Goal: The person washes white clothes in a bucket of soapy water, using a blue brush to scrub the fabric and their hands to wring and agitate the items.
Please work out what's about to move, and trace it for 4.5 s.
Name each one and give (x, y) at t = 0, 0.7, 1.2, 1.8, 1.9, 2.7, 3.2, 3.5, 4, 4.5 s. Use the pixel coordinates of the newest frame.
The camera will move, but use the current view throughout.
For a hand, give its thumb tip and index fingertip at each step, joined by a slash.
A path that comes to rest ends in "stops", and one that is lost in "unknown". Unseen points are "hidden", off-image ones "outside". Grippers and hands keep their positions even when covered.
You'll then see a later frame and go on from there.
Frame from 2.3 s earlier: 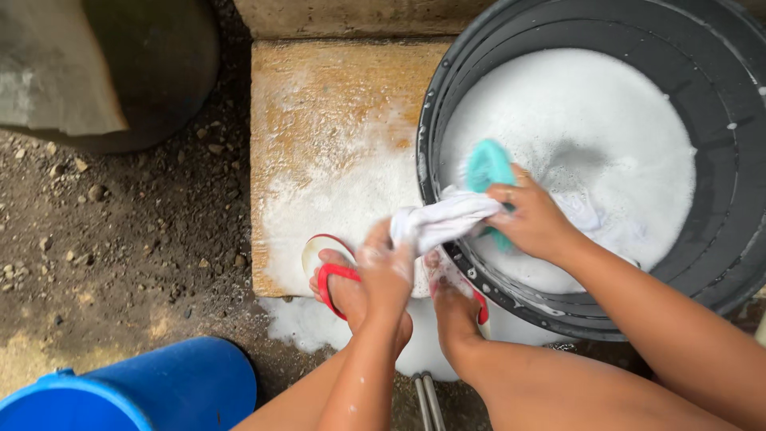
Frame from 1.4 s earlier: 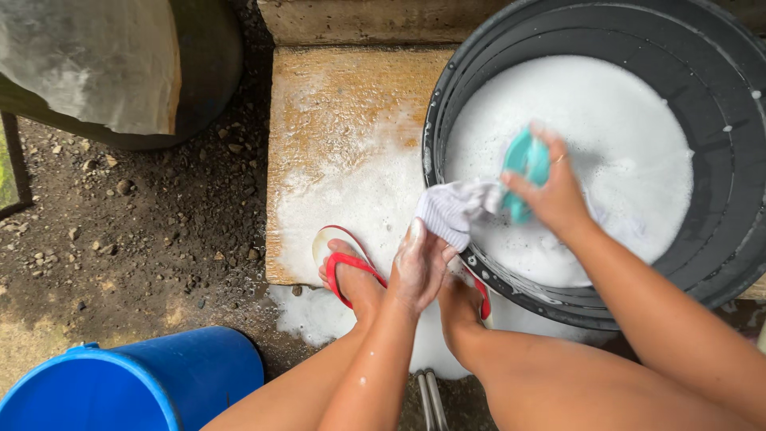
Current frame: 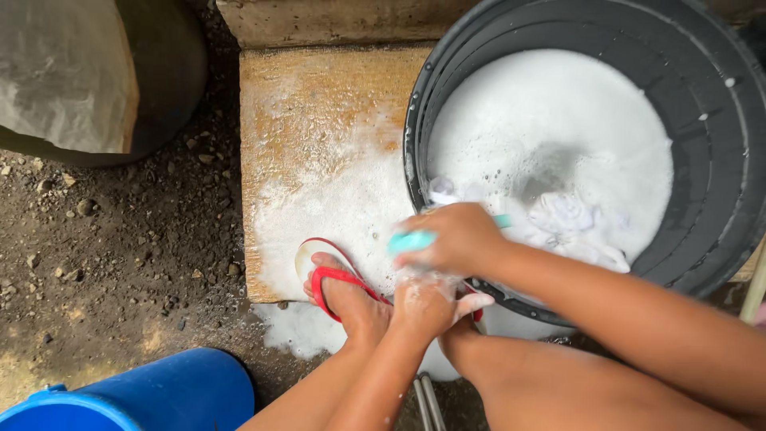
turquoise scrub brush: (419, 241) (507, 177) (437, 200) (470, 202) (475, 208) (426, 281) (466, 209) (468, 215) (491, 185) (421, 269)
white sock: (438, 278) (411, 224) (427, 248) (432, 246) (430, 244) (421, 223) (430, 252) (420, 258) (441, 236) (414, 228)
left hand: (489, 301)/(461, 273) (408, 246)/(377, 221) (398, 237)/(412, 232) (423, 263)/(425, 247) (408, 248)/(412, 238) (402, 225)/(425, 212) (404, 238)/(427, 222) (358, 258)/(375, 246) (427, 224)/(420, 235) (424, 264)/(404, 249)
right hand: (402, 250)/(404, 214) (490, 160)/(502, 145) (436, 248)/(437, 217) (455, 216)/(474, 194) (457, 213)/(472, 196) (432, 296)/(431, 270) (440, 261)/(438, 237) (452, 234)/(468, 198) (468, 197)/(484, 175) (436, 245)/(444, 209)

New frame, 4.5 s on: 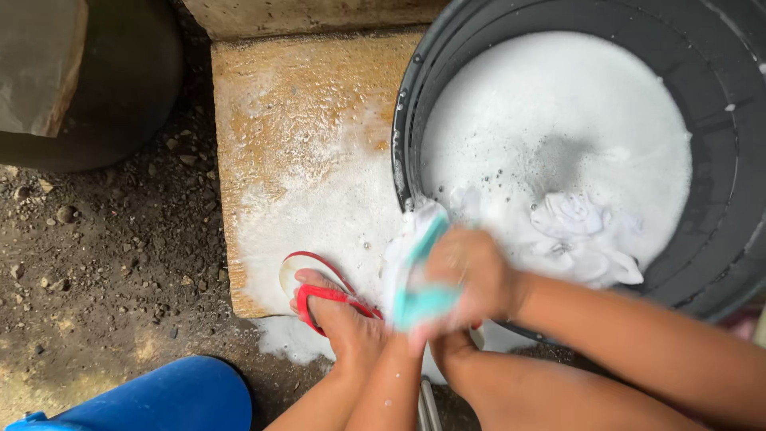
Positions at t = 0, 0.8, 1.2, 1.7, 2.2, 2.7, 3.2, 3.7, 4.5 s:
turquoise scrub brush: (419, 278) (509, 132) (577, 118) (409, 268) (432, 233) (474, 201) (487, 174) (518, 163) (518, 163)
white sock: (413, 227) (383, 231) (427, 242) (410, 218) (391, 260) (381, 253) (438, 202) (524, 179) (505, 206)
left hand: (424, 265)/(403, 250) (377, 288)/(380, 263) (390, 266)/(400, 261) (377, 241)/(385, 223) (352, 253)/(365, 244) (297, 250)/(311, 263) (439, 245)/(445, 221) (515, 192)/(506, 190) (492, 208)/(476, 211)
right hand: (434, 253)/(442, 214) (498, 183)/(497, 175) (556, 143)/(580, 111) (414, 301)/(417, 251) (420, 257)/(426, 221) (463, 212)/(470, 189) (479, 182)/(485, 159) (548, 181)/(550, 178) (524, 220)/(520, 200)

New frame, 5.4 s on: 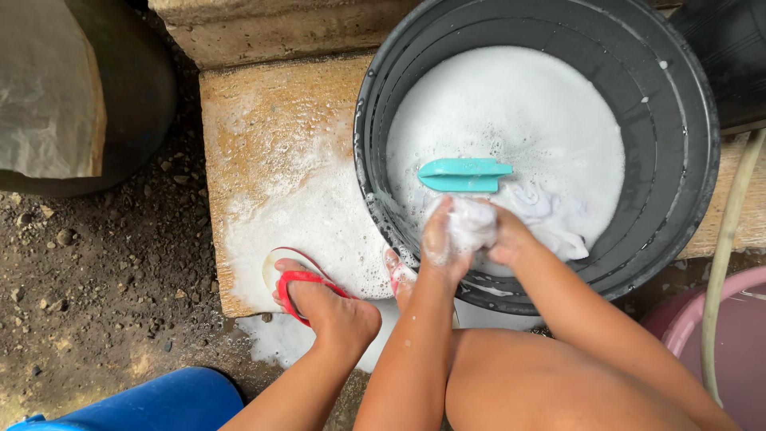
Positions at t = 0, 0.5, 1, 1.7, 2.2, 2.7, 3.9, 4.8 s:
white sock: (470, 224) (490, 220) (511, 206) (493, 199) (485, 146) (470, 100) (527, 112) (493, 163)
left hand: (450, 198)/(474, 193) (474, 203)/(488, 213) (444, 207)/(439, 200) (426, 182)/(438, 191) (397, 142)/(391, 150) (393, 103)/(402, 103) (488, 145)/(473, 139) (496, 85)/(493, 124)
right hand: (476, 200)/(467, 196) (524, 177)/(516, 182) (588, 177)/(566, 177) (581, 146)/(567, 148) (600, 94)/(581, 99) (541, 95)/(540, 95) (588, 115)/(596, 73) (471, 161)/(465, 162)

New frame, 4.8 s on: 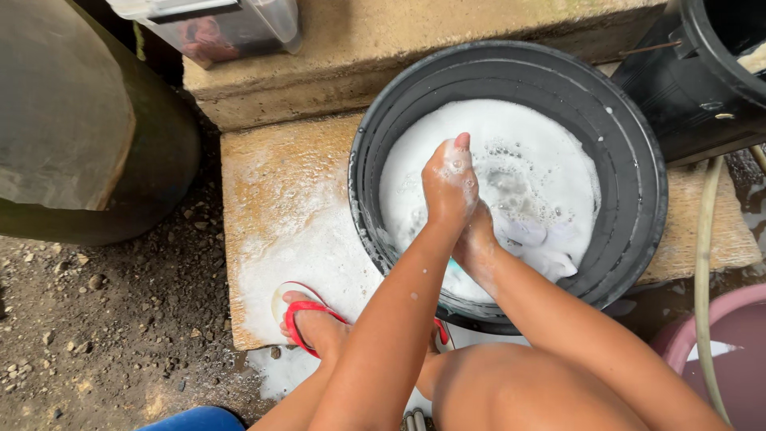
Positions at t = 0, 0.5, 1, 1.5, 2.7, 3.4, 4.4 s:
white sock: (469, 198) (471, 218) (522, 220) (655, 309) hidden hidden hidden
left hand: (464, 137)/(465, 166) (454, 167)/(465, 200) (504, 249)/(502, 193) (755, 365)/outside outside (473, 265)/(460, 230) (442, 283)/(431, 248)
right hand: (454, 196)/(448, 197) (453, 213)/(448, 217) (544, 203)/(525, 211) (685, 308)/(667, 302) outside (569, 280)/(565, 266) (482, 259)/(471, 247)

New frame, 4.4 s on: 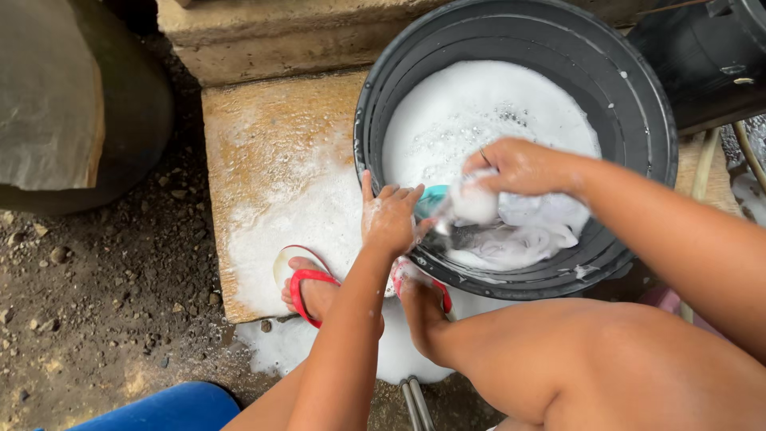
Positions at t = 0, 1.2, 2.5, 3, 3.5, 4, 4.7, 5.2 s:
white sock with dark marking: (467, 204) (415, 195) stops
white sock: hidden (511, 94) (450, 101) stops
white sock: hidden hidden hidden (513, 193) (549, 112) (549, 105) stops
white sock: hidden (532, 224) (532, 224) (532, 224) (532, 224) (532, 224) (594, 137) (552, 151)
left hand: (433, 222)/(420, 187) (397, 196)/(395, 182) (389, 196)/(392, 176) stops
right hand: (478, 190)/(465, 181) (511, 83)/(509, 75) (538, 141)/(543, 141) (532, 185)/(531, 191) (576, 127)/(578, 100) (538, 230)/(532, 222) (610, 119)/(605, 110) (478, 261)/(476, 251)

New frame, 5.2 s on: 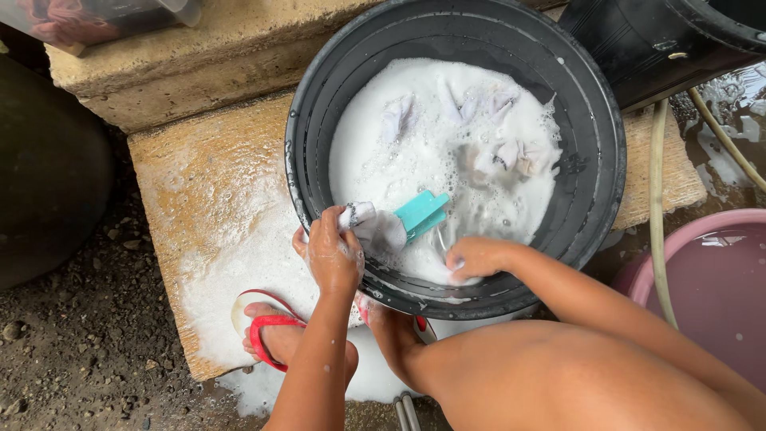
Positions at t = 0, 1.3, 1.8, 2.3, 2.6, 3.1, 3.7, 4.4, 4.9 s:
turquoise scrub brush: (419, 215) (419, 215) (470, 244) (267, 274) hidden (133, 324) (94, 307) (106, 331) (67, 328)
white sock with dark marking: (372, 224) (346, 213) (350, 237) (360, 265) (351, 300) (364, 277) (372, 279) (349, 317) (364, 285)
white sock: (461, 268) (485, 201) stops
left hand: (344, 229)/(343, 210) (342, 229)/(335, 221) (347, 252)/(335, 247) (355, 266)/(352, 264) (360, 289)/(354, 274) (352, 276)/(356, 272) (358, 287)/(359, 282) (354, 296)/(351, 276) (358, 290)/(354, 273)
right hand: (451, 279)/(449, 268) (414, 197)/(401, 159) (493, 268)/(472, 237) (362, 216)/(359, 188) (349, 307)/(344, 270) (339, 263)/(341, 227) (355, 269)/(357, 236) (342, 323)/(337, 288) (341, 268)/(341, 235)

